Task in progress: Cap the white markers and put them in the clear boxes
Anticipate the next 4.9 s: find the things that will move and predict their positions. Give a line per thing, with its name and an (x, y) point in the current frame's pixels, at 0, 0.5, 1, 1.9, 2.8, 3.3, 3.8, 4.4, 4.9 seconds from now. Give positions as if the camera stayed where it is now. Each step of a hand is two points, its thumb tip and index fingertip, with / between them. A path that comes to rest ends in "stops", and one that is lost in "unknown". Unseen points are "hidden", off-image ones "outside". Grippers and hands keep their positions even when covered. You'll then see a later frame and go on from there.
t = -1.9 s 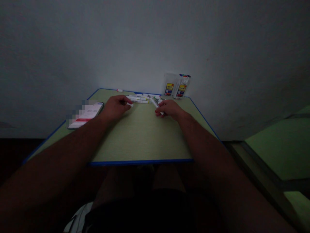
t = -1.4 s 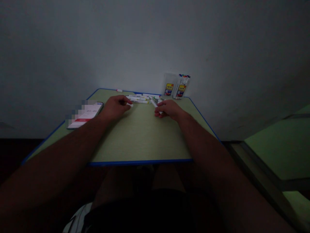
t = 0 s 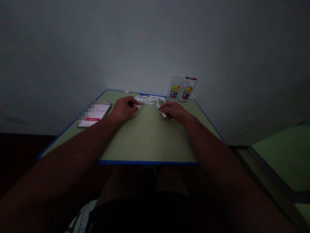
white marker: (161, 110) (161, 110) (160, 111) (155, 112) (155, 113) (156, 114) (154, 113) (151, 110) (149, 108)
white marker cap: (138, 106) (138, 105) (137, 104) (139, 108) (143, 111) (146, 110) (142, 110) (138, 108) (136, 107)
left hand: (138, 108)/(138, 106) (137, 107)/(138, 105) (137, 108)/(136, 103) (140, 111)/(139, 107) (143, 114)/(142, 110) (147, 114)/(145, 109) (145, 113)/(145, 111) (140, 111)/(142, 109) (138, 111)/(139, 108)
right hand: (160, 111)/(160, 110) (160, 110)/(160, 110) (161, 115)/(160, 112) (161, 115)/(158, 112) (160, 116)/(156, 113) (161, 116)/(156, 113) (159, 116)/(156, 112) (158, 103)/(155, 107) (160, 114)/(155, 106)

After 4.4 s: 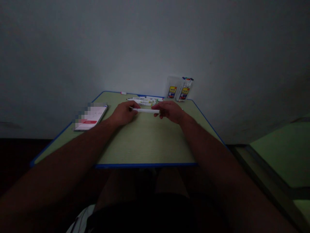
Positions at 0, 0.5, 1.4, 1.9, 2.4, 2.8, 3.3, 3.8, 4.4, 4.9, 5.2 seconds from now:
white marker: (148, 111) (147, 109) (149, 108) (151, 109) (151, 109) (151, 108) (151, 110) (151, 109) (151, 108) (152, 108) (153, 106)
right hand: (155, 104)/(153, 108) (158, 115)/(152, 107) (158, 110)/(157, 108) (160, 111)/(160, 109) (160, 110)/(160, 108) (161, 110)/(161, 108) (162, 113)/(162, 108) (161, 109)/(162, 109) (161, 109)/(161, 108) (163, 110)/(162, 107) (163, 107)/(164, 105)

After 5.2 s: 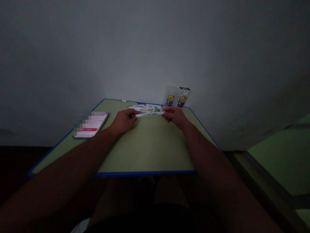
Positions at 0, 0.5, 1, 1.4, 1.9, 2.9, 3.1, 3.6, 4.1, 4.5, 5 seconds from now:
white marker: (152, 114) (154, 112) (155, 113) (166, 107) (175, 103) (197, 78) (195, 79) (192, 79) (187, 86) (182, 94) hidden
white marker cap: (139, 115) (141, 116) (143, 118) (154, 112) (164, 108) (187, 87) (187, 87) hidden hidden hidden hidden
left hand: (137, 118)/(140, 114) (138, 118)/(141, 114) (140, 120)/(142, 114) (145, 127)/(144, 119) stops
right hand: (162, 114)/(163, 112) (164, 111)/(164, 109) (166, 109)/(167, 107) (176, 103)/(176, 101) (185, 95)/(186, 95) (208, 68)/(209, 66) (206, 68)/(206, 66) (200, 70)/(200, 68) (192, 77)/(193, 76) (187, 84)/(186, 83) (184, 89)/(184, 88)

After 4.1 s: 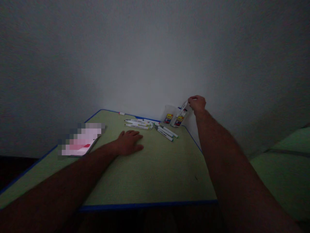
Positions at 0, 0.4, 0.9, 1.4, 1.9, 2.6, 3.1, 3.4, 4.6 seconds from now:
white marker: (184, 107) (180, 113) hidden hidden hidden hidden hidden hidden hidden
left hand: (143, 147)/(143, 137) (143, 146)/(142, 136) (143, 147)/(142, 136) (143, 147)/(143, 136) (143, 146)/(143, 136) (141, 145)/(139, 136) (140, 142)/(138, 137) stops
right hand: (189, 100)/(190, 99) (184, 106)/(184, 104) (182, 109)/(181, 108) (182, 110)/(181, 109) (183, 107)/(182, 108) (174, 127)/(173, 125) (165, 133)/(163, 133) (163, 134)/(163, 133) (162, 129)/(164, 130)

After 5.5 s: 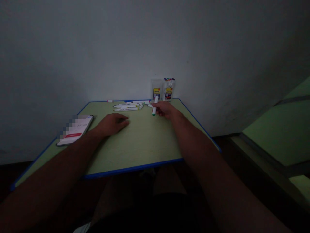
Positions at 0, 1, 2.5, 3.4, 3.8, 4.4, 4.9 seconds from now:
white marker with green end: (155, 106) (154, 108) (149, 110) stops
left hand: (128, 122)/(128, 119) (138, 112)/(139, 107) (130, 116)/(131, 113) (130, 116)/(130, 113) (131, 117)/(133, 115) (129, 119)/(132, 115) (128, 116)/(129, 113)
right hand: (151, 105)/(153, 107) (151, 104)/(155, 110) (146, 106)/(149, 111) (145, 105)/(150, 110) (145, 106)/(149, 111) stops

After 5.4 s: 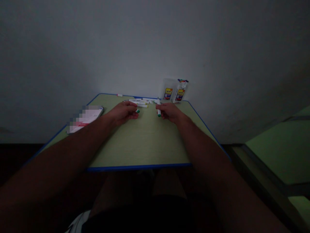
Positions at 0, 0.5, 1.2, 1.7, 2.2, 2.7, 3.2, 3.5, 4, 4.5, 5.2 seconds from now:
white marker with green end: (158, 109) (158, 109) (158, 109) (157, 107) (157, 105) (157, 104) (154, 107) (153, 108) (152, 109) (151, 109) (151, 107)

